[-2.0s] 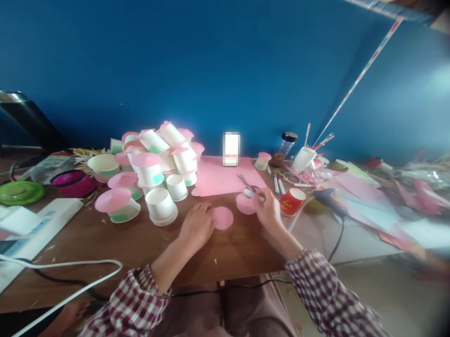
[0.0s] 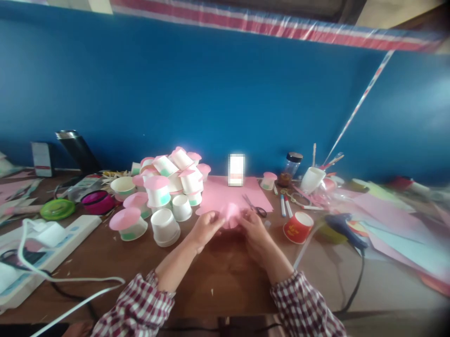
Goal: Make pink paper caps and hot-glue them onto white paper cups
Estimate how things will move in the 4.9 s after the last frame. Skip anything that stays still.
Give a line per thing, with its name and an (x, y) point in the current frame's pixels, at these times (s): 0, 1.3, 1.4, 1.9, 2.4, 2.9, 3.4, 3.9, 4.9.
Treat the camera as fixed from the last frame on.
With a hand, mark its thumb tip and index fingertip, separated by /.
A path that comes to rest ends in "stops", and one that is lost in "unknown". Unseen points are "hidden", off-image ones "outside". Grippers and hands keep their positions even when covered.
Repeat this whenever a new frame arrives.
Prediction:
left hand: (228, 218)/(226, 220) (227, 218)/(228, 221) (228, 218)/(230, 220) (231, 216)/(231, 219) (232, 215)/(230, 221) (233, 215)/(232, 219) (234, 220)/(230, 216) (232, 218)/(229, 213) (229, 213)/(226, 207)
right hand: (236, 214)/(238, 212) (235, 216)/(238, 220) (235, 216)/(237, 219) (233, 216)/(236, 218) (232, 216)/(236, 219) (232, 216)/(236, 220) (231, 216)/(235, 220) (230, 216)/(232, 221) (227, 220)/(229, 225)

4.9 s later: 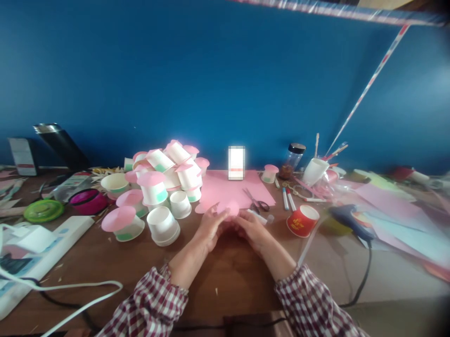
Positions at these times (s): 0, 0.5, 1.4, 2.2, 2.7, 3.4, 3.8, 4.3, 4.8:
scissors: (257, 203) (257, 203) (257, 203) (257, 203) (257, 203) (257, 203) (255, 204) (252, 205) (249, 198)
white glue stick: (258, 217) (258, 217) (258, 217) (258, 217) (253, 215) (249, 203) (239, 199) (237, 203) (234, 208)
pink paper circle: (229, 209) (227, 208) (237, 201) (219, 195) (219, 195) (219, 195) (219, 195) (219, 195) hidden
pink paper circle: hidden hidden hidden (250, 223) (250, 223) (243, 232) (237, 234) (230, 213) (220, 203)
left hand: (231, 209)/(227, 203) (230, 208)/(223, 201) (227, 209)/(224, 209) (238, 220)/(239, 225) (239, 223)/(241, 222) (238, 229)/(237, 219) (233, 227)/(236, 224) (227, 213)/(227, 205) (217, 201)/(216, 203)
right hand: (230, 216)/(232, 221) (232, 214)/(235, 219) (238, 206)/(244, 212) (256, 198)/(253, 197) (259, 219)/(256, 216) (248, 204)/(251, 201) (242, 201)/(244, 197) (257, 207)/(259, 207) (253, 199)/(252, 191)

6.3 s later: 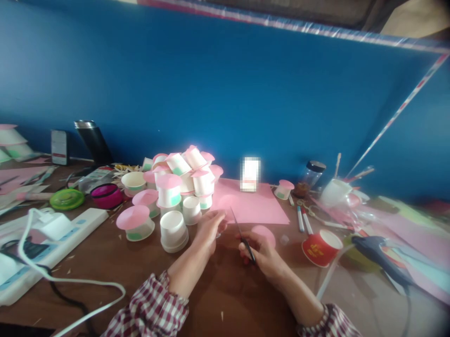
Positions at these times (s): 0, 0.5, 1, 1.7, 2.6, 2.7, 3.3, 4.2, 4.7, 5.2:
scissors: (243, 240) (243, 239) (242, 239) (242, 238) (242, 238) (242, 238) (268, 223) (287, 222) (285, 224) (278, 221)
pink paper circle: (227, 207) (227, 207) (227, 208) (227, 208) (227, 208) (227, 208) (228, 206) (222, 215) (222, 215) hidden
pink paper circle: (263, 236) (263, 236) (263, 236) (263, 236) (263, 236) (263, 236) (263, 236) (263, 236) (264, 238) (251, 223)
left hand: (227, 211)/(227, 214) (229, 211)/(227, 215) (228, 211)/(228, 215) (227, 210)/(227, 214) (227, 210)/(225, 214) (227, 210)/(225, 213) (226, 209)/(225, 212) (262, 235)/(257, 231) (260, 236)/(260, 232) (244, 218)/(245, 216)
right hand: (239, 244)/(236, 238) (239, 243)/(237, 237) (239, 243)/(236, 237) (239, 242)/(236, 237) (238, 242)/(235, 237) (238, 243)/(235, 238) (261, 225)/(259, 220) (276, 215)/(274, 213) (273, 216)/(273, 213) (267, 218)/(268, 213)

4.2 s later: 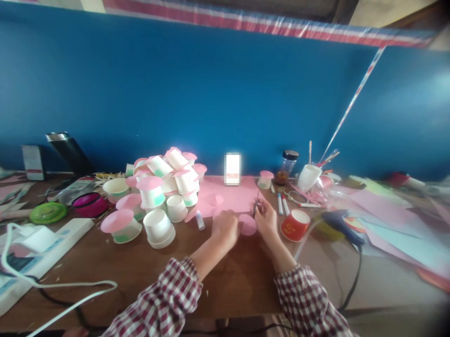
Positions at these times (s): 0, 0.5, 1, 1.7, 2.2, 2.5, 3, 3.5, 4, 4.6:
scissors: (256, 206) (254, 208) (250, 207) (253, 206) (232, 218) (229, 220) (229, 219) (229, 219) (230, 219) (235, 218)
pink paper circle: (247, 225) (246, 225) (233, 213) (237, 214) (209, 193) (215, 196) stops
left hand: (242, 221)/(238, 219) (241, 223)/(241, 220) (225, 209)/(227, 207) (235, 213)/(232, 219) (208, 197)/(208, 199) (214, 200)/(213, 204) stops
right hand: (252, 202)/(252, 201) (250, 204)/(251, 201) (245, 206)/(247, 202) (245, 206)/(248, 200) (227, 224)/(227, 220) (225, 227)/(224, 222) (226, 225)/(224, 222) (225, 225)/(224, 222) (225, 225)/(225, 222) (233, 225)/(231, 224)

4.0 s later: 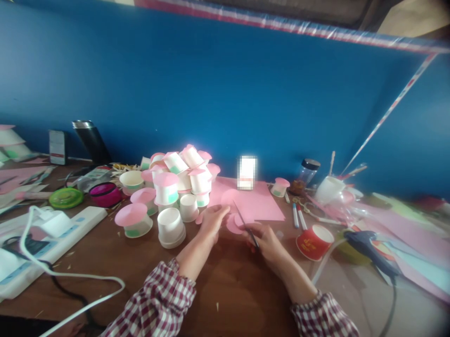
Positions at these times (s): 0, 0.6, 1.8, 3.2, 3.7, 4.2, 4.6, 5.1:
scissors: (246, 227) (252, 226) (271, 218) (272, 213) (258, 219) (246, 228) stops
pink paper circle: (231, 201) (232, 199) hidden (221, 206) hidden hidden hidden hidden
pink paper circle: (236, 224) (236, 224) (236, 224) (251, 220) (236, 202) (228, 198) (231, 201) (232, 202)
left hand: (232, 206)/(229, 210) (229, 204)/(228, 208) (245, 224)/(242, 221) (245, 218)/(243, 224) (232, 204)/(229, 210) (226, 200)/(224, 204) (229, 203)/(228, 208) (230, 204)/(229, 209)
right hand: (241, 232)/(239, 228) (250, 234)/(247, 231) (268, 214)/(260, 213) (261, 217)/(263, 208) (253, 221)/(251, 215) (242, 236)/(238, 232) stops

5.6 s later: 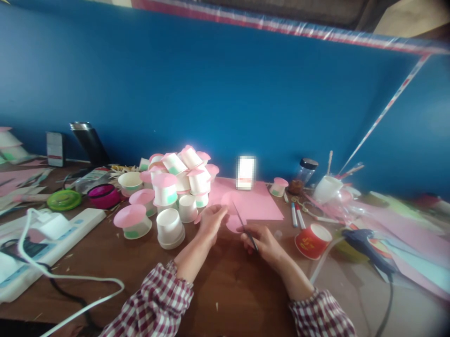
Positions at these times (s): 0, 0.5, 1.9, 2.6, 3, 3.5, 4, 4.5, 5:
scissors: (244, 227) (244, 227) (277, 217) (280, 217) (276, 218) (248, 227) stops
pink paper circle: (236, 224) (236, 224) (236, 224) (261, 236) (252, 217) (226, 205) (232, 203) stops
left hand: (230, 205)/(228, 210) (229, 205)/(228, 209) (245, 216)/(242, 217) (251, 232)/(252, 227) (245, 217)/(244, 221) (225, 201)/(219, 198) (229, 205)/(221, 199) stops
right hand: (241, 235)/(236, 231) (241, 234)/(236, 231) (272, 211)/(266, 208) (275, 210)/(270, 208) (270, 212)/(265, 209) (243, 235)/(241, 232) (241, 237)/(238, 235) stops

